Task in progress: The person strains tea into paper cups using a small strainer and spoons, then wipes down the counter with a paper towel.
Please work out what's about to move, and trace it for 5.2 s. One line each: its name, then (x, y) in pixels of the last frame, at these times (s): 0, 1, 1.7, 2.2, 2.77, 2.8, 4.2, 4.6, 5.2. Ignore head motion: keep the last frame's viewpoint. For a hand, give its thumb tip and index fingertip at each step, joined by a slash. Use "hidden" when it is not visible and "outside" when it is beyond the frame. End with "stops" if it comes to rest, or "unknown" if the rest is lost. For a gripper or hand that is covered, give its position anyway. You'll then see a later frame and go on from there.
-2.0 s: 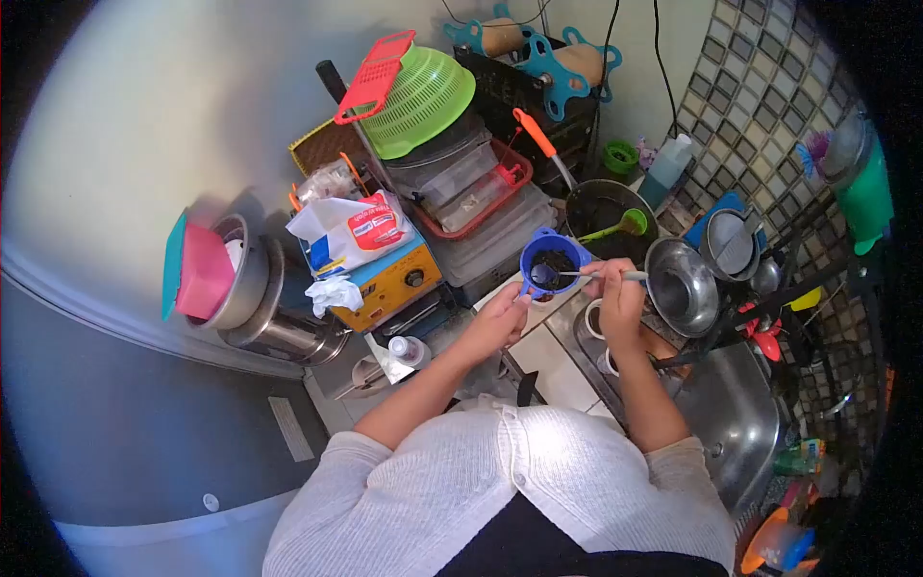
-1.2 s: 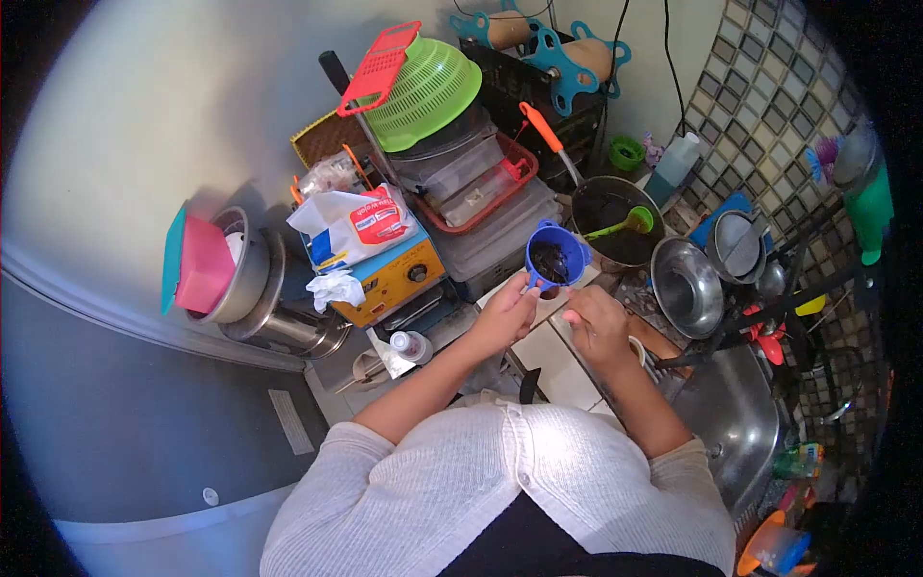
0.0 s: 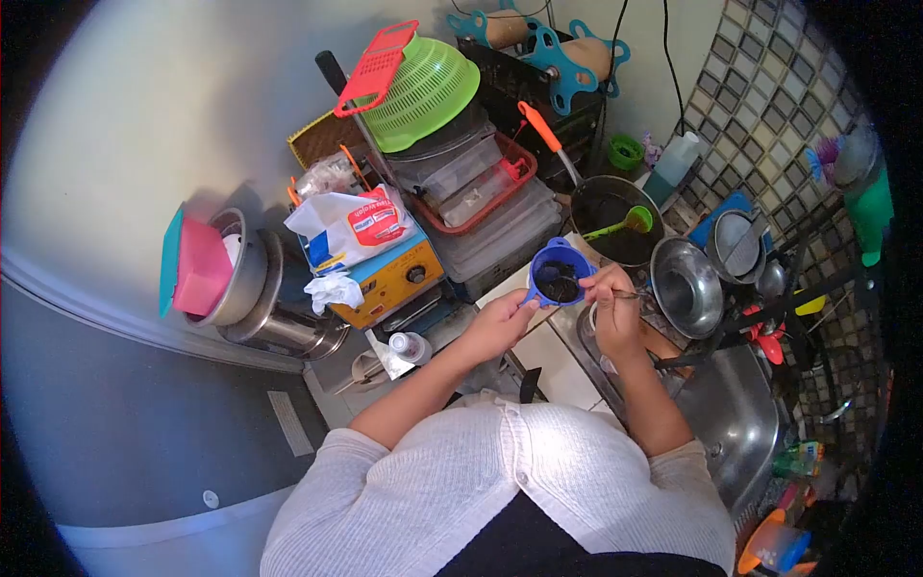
long metal spoon: (594, 287) (631, 255) (566, 286) (521, 307) (519, 305) (518, 305) (518, 296) stops
green plastic ladle: (623, 225) (623, 225) (623, 225) (637, 220) (627, 211) (629, 211) (588, 244) (600, 249) (618, 247)
left hand: (539, 304)/(546, 309) (530, 292)/(542, 298) (542, 333)/(541, 307) (532, 296)/(539, 314) (522, 297)/(535, 313) (522, 297)/(535, 313) (521, 291)/(541, 305) stops
right hand: (599, 285)/(594, 293) (675, 263)/(653, 266) (522, 333)/(520, 315) (598, 229)/(590, 224) (629, 189)/(632, 185) (632, 188)/(635, 184) (637, 235)/(633, 226) (641, 273)/(645, 266) (621, 244)/(632, 246)

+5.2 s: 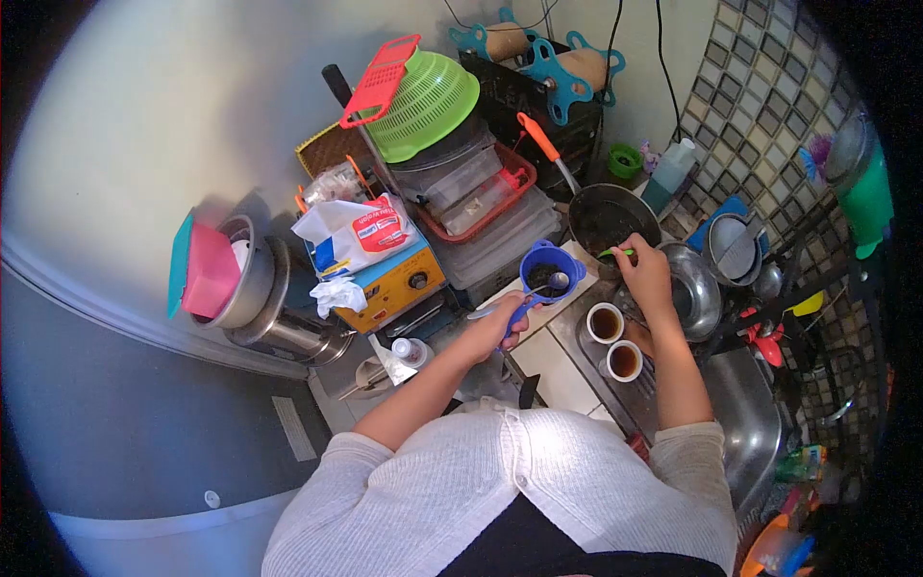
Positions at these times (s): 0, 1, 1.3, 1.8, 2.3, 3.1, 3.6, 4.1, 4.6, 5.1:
long metal spoon: (518, 297) (517, 301) (516, 299) (517, 295) (530, 305) (585, 282) (584, 284) (586, 267) (587, 280) (587, 263)
green plastic ladle: (613, 252) (582, 269) (566, 270) (614, 264) (601, 221) stops
left hand: (519, 294)/(538, 309) (520, 294)/(539, 309) (519, 295)/(538, 309) (519, 288)/(539, 303) (539, 335)/(541, 305) (528, 300)/(540, 307) (531, 286)/(543, 300) (524, 285)/(538, 298) stops
right hand: (616, 250)/(627, 251) (609, 291)/(621, 290) (598, 320)/(603, 316) (614, 286)/(621, 269) (500, 341)/(493, 316) (631, 281)/(615, 282) (627, 293)/(610, 298) (641, 289)/(614, 287) (629, 285)/(607, 292) (648, 259)/(625, 266)

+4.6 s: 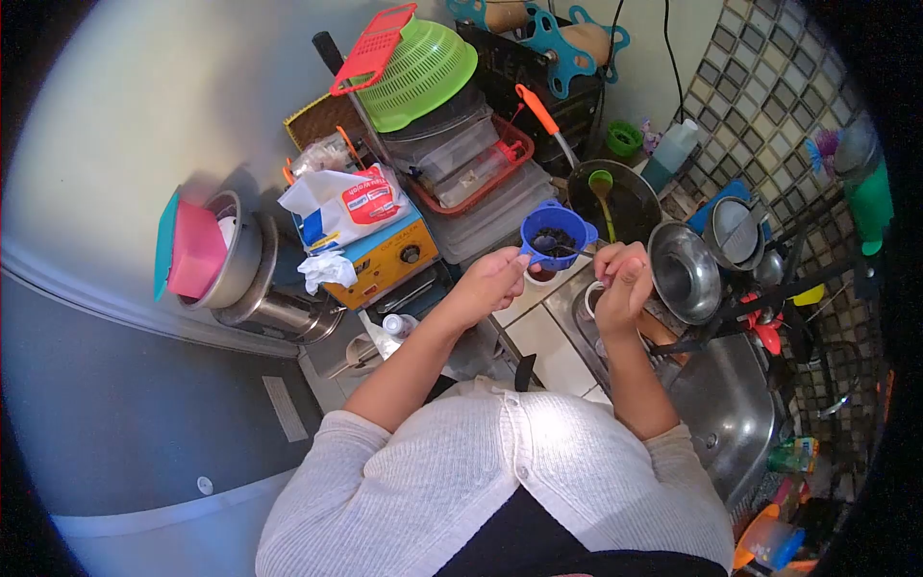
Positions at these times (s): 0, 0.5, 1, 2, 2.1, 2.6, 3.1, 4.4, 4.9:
long metal spoon: (591, 255) (591, 237) (598, 235) (595, 235) (599, 232) (595, 245) (591, 241) (590, 259) (593, 260)
right hand: (637, 262)/(611, 269) (655, 236)/(631, 242) (650, 212)/(632, 226) (631, 227)/(611, 229) (639, 217)/(617, 228) (651, 234)/(627, 247) (655, 220)/(624, 232) (612, 260)/(605, 267) (612, 257)/(607, 265)

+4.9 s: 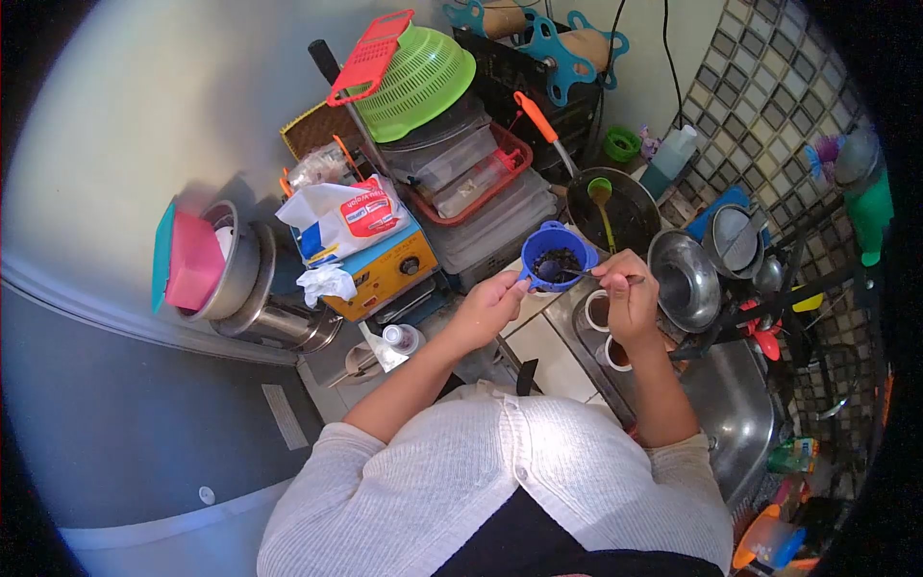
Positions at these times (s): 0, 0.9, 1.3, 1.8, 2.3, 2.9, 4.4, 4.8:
blue plastic tea strainer: (554, 260) (556, 270) (546, 251) (558, 260) (555, 255) (549, 250) (489, 252) (476, 267)
long metal spoon: (594, 276) (567, 298) (620, 259) (604, 257) (603, 248) (602, 249) (443, 286) (432, 297)
white paper cup: (541, 288) (541, 288) (541, 288) (541, 288) (541, 288) (541, 288) (537, 286) (560, 284)
left hand: (526, 286)/(529, 296) (537, 300)/(536, 308) (523, 282)/(531, 286) (532, 291)/(535, 299) (528, 284)/(533, 296) (526, 272)/(532, 287) (453, 274)/(467, 284) (441, 289)/(456, 299)
right hand: (614, 274)/(608, 280) (552, 323)/(566, 319) (677, 258)/(646, 256) (644, 233)/(628, 243) (646, 222)/(628, 233) (648, 238)/(622, 244) (525, 302)/(537, 266) (535, 303)/(556, 263)

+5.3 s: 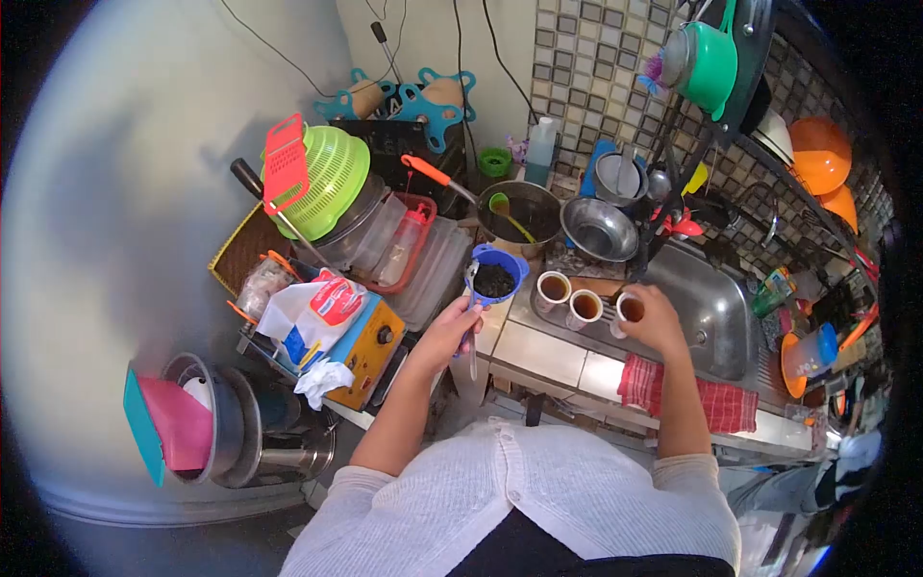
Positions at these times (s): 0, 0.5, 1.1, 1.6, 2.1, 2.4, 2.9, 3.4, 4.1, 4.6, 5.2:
blue plastic tea strainer: (495, 277) (506, 277) (543, 298) (546, 295) (563, 262) (566, 249) (552, 258) (556, 252) (563, 237) (549, 213) (554, 218)
long metal spoon: (472, 320) (498, 318) (544, 338) (550, 328) (566, 290) (573, 271) (564, 269) (568, 263) (571, 252) (559, 224) (564, 227)
left hand: (478, 307)/(488, 310) (502, 309)/(510, 304) (547, 328)/(551, 326) (546, 322)/(554, 319) (423, 392)/(423, 391) (391, 401)/(396, 411) (393, 400)/(399, 413) (403, 400)/(389, 409) (419, 400)/(391, 412) stops
right hand: (624, 326)/(631, 292) (617, 331)/(619, 296) (565, 360)/(545, 340) (569, 355)/(551, 352) (582, 324)/(571, 318) (581, 305)/(573, 294) (572, 295)/(565, 289) (578, 289)/(568, 281) (579, 300)/(573, 276) (576, 255)/(552, 234) (573, 263)/(560, 239)

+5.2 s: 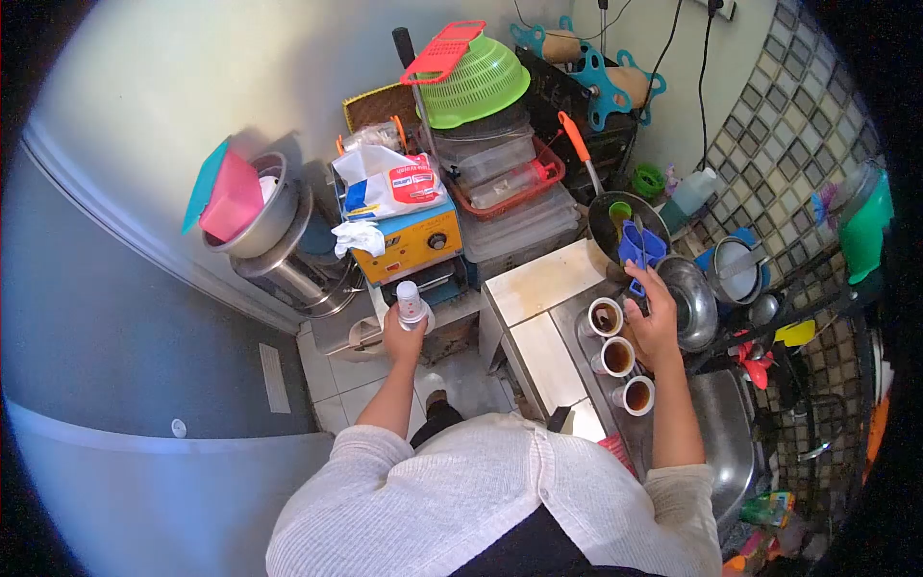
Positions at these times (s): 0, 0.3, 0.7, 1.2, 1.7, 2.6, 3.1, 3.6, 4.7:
blue plastic tea strainer: (640, 247) (641, 250) (656, 252) (653, 263) (600, 278) (554, 272) (551, 265) (544, 253) (552, 269)
long metal spoon: (643, 261) (643, 263) (659, 266) (657, 281) (599, 307) (541, 310) (518, 303) (507, 288) (514, 292)
green plastic ladle: (620, 222) (620, 222) (620, 222) (620, 222) (620, 222) (620, 222) (619, 223) (640, 220) (635, 227)
white paper cup: (410, 300) (411, 308) (425, 294) (541, 294) (545, 288) (545, 288) (545, 288) (545, 288) hidden
left hand: (423, 320)/(398, 305) (424, 319)/(398, 304) (451, 313)/(422, 292) (535, 292)/(524, 312) (531, 280)/(520, 306) (548, 297)/(559, 296) (530, 293)/(547, 293) (518, 280)/(537, 283) (523, 283)/(524, 308)
right hand: (625, 299)/(633, 270) (626, 302)/(634, 272) (650, 303)/(651, 281) (644, 324)/(643, 299) (585, 352)/(585, 326) (546, 347)/(543, 317) (626, 252)/(628, 247) (642, 223)/(650, 211) (636, 233)/(639, 233)

